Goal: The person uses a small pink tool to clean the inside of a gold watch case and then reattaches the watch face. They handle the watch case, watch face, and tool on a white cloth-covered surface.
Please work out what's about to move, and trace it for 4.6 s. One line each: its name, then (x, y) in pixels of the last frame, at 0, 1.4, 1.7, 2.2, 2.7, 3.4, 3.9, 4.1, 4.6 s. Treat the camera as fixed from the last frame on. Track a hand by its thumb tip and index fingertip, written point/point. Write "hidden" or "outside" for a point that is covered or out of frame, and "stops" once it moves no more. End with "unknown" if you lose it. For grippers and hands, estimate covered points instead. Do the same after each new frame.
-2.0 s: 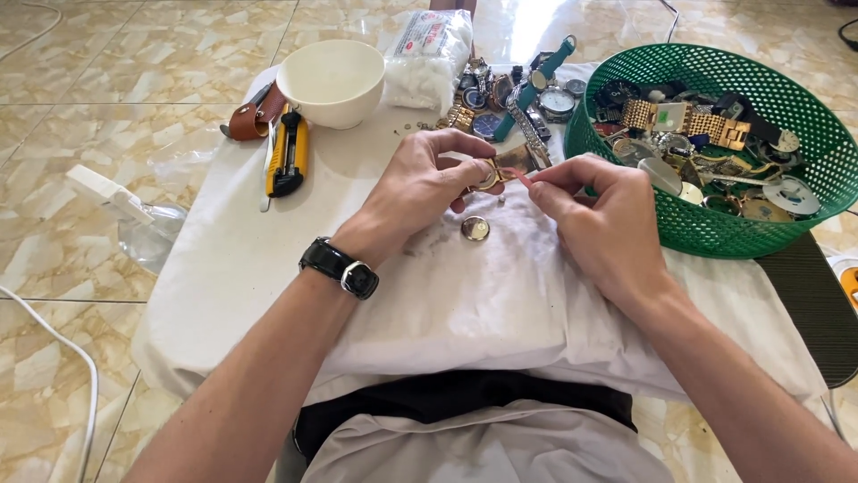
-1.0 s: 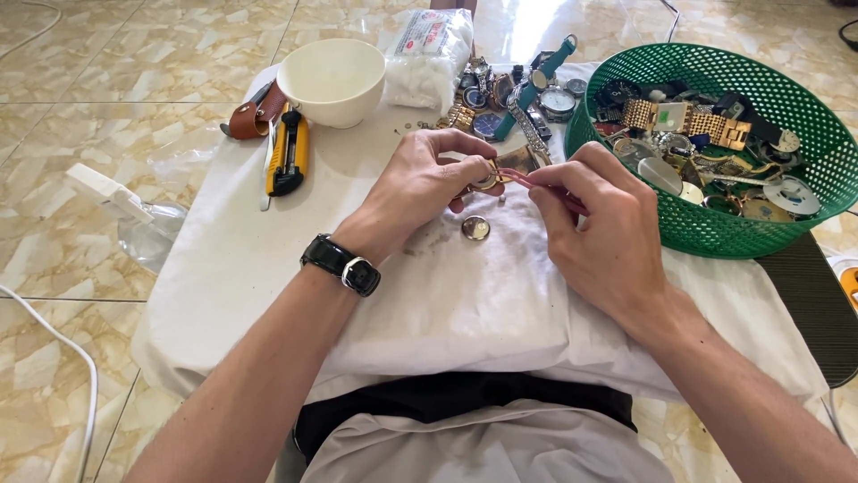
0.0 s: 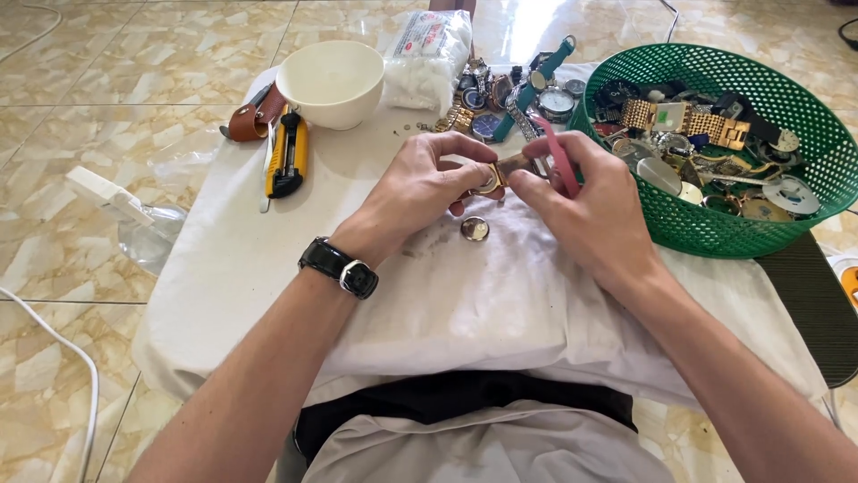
pink tweezers: (559, 158) (542, 147) (543, 149) (549, 142) (549, 197) (548, 200) (547, 202) (547, 201) (559, 196)
right hand: (513, 184)/(523, 159) (486, 187)/(500, 167) (484, 185)/(500, 165) (522, 148)/(518, 139) (533, 188)/(525, 187) (529, 189)/(521, 186) (529, 192)/(519, 189) (530, 190)/(519, 187) (543, 187)/(533, 181)

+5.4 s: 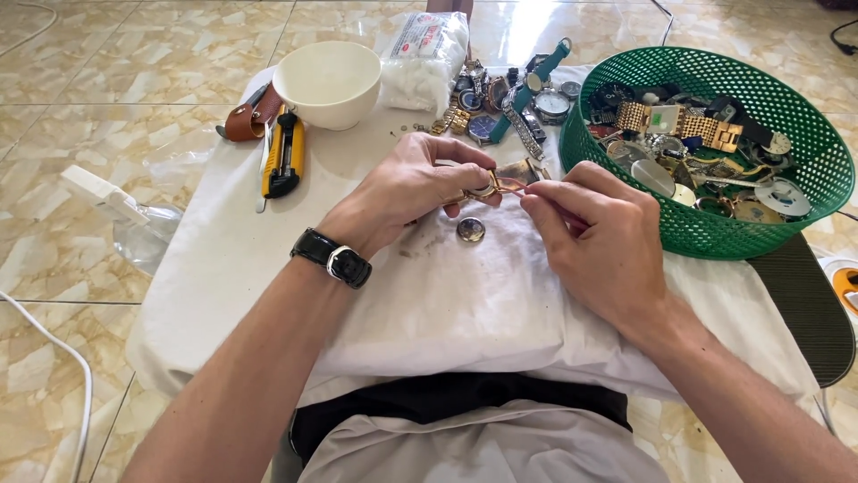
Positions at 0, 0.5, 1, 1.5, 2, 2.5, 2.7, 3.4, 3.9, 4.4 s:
left hand: (492, 184)/(501, 167) (488, 179)/(498, 165) (490, 182)/(500, 166) (488, 178)/(498, 164) (490, 182)/(498, 168) (493, 184)/(503, 167) (492, 183)/(502, 169) (488, 202)/(500, 174) (488, 191)/(495, 161) (504, 208)/(498, 166)

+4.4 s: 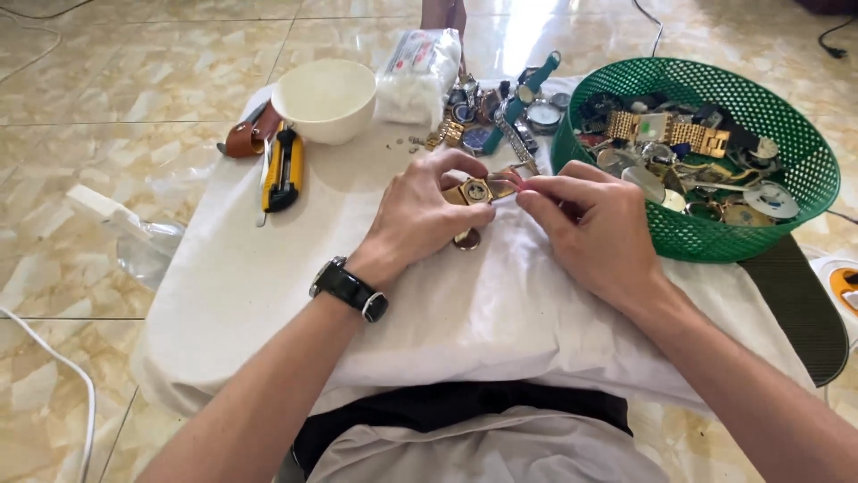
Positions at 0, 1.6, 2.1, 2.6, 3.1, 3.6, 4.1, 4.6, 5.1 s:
gold wristwatch with link band: (475, 192) (453, 198) (463, 196) (459, 197) (460, 195) stops
pink tweezers: (543, 195) (519, 211) (519, 211) (519, 211) (502, 205) (486, 198) (513, 200) (535, 192) (519, 184)
left hand: (501, 211)/(494, 170) (470, 206)/(475, 200) (480, 203)/(482, 197) (475, 207)/(478, 194) (472, 204)/(469, 165) (479, 211)/(469, 171) (482, 210)/(467, 165) (482, 214)/(461, 182) (480, 216)/(461, 182)

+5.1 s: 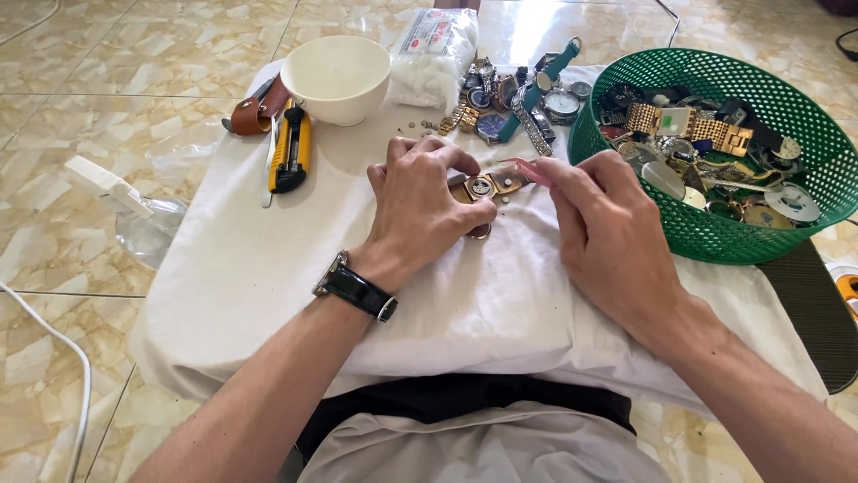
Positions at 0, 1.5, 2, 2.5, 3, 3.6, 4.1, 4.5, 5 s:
pink tweezers: (539, 176) (547, 204) (545, 203) (540, 198) (533, 194) (533, 193) (532, 192) (533, 191) (550, 196)
left hand: (494, 209)/(474, 174) (490, 210)/(482, 176) (490, 211)/(482, 177) (490, 210)/(482, 176) (488, 207)/(487, 174) (487, 207)/(487, 175) (485, 207)/(489, 182) (487, 207)/(491, 189) (486, 204)/(491, 190)
right hand: (556, 191)/(543, 162) (557, 203)/(552, 204) (551, 203)/(549, 204) (541, 192)/(538, 192) (532, 191)/(523, 190) (529, 188)/(521, 186) (529, 187)/(525, 181) (530, 188)/(524, 181) (539, 191)/(530, 187)

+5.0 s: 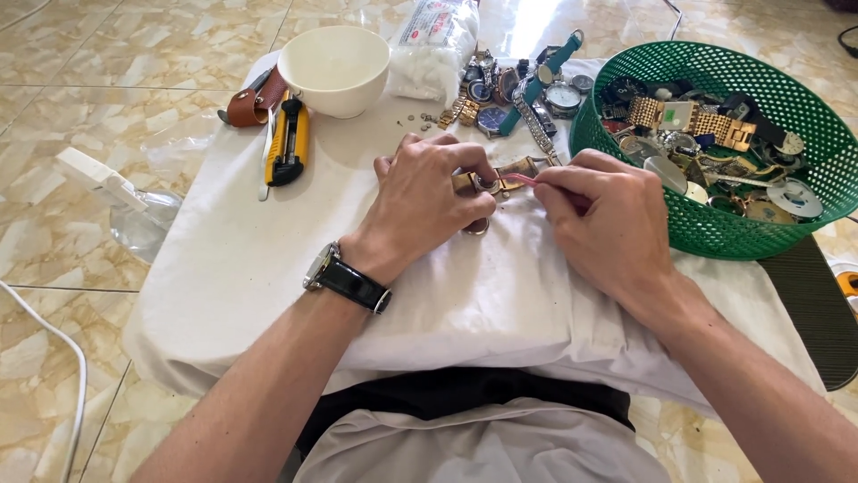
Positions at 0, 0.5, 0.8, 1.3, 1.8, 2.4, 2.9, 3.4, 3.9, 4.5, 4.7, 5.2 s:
pink tweezers: (552, 189) (550, 188) (552, 174) (541, 182) (540, 199) (542, 180) (541, 184) (539, 185) (539, 191) (537, 190) stops
left hand: (487, 198)/(491, 184) (489, 195)/(491, 179) (487, 192)/(492, 181) (469, 186)/(489, 183) (486, 179)/(484, 174) (482, 175)/(483, 173) (483, 171)/(479, 173) (473, 171)/(478, 172) (457, 170)/(478, 171) (462, 176)/(480, 171) (463, 176)/(480, 169) (477, 174)/(481, 166)
right hand: (541, 184)/(531, 181) (537, 184)/(531, 178) (537, 175)/(540, 162) (534, 185)/(532, 179) (522, 196)/(519, 193) (537, 181)/(531, 178) (534, 185)/(528, 181) (529, 188)/(526, 183) (530, 190)/(524, 188) (530, 186)/(523, 185) stops

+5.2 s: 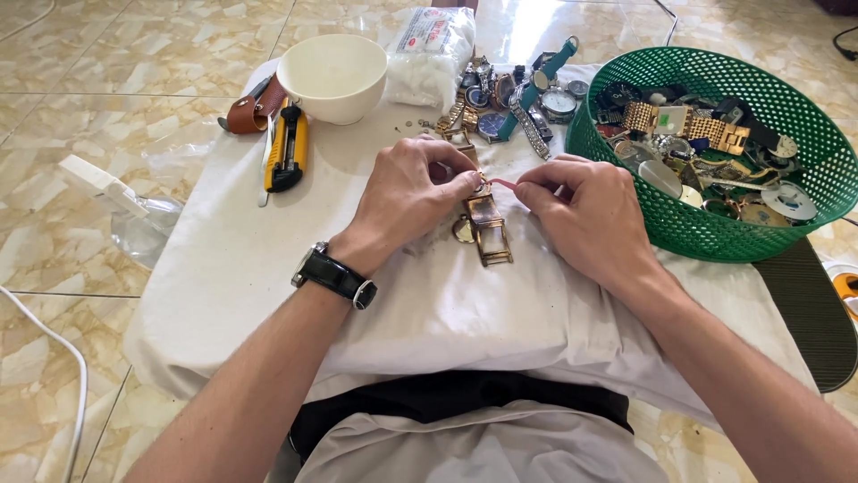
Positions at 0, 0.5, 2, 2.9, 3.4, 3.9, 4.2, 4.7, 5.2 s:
pink tweezers: (528, 190) (530, 192) (513, 176) (512, 176) (513, 177) (517, 178) stops
left hand: (473, 180)/(478, 172) (479, 182)/(479, 174) (482, 186)/(484, 181) (485, 194)/(480, 181) (485, 193)/(480, 173) (486, 196)/(480, 180) (485, 194)/(481, 179) (485, 189)/(481, 180) (493, 195)/(485, 184)

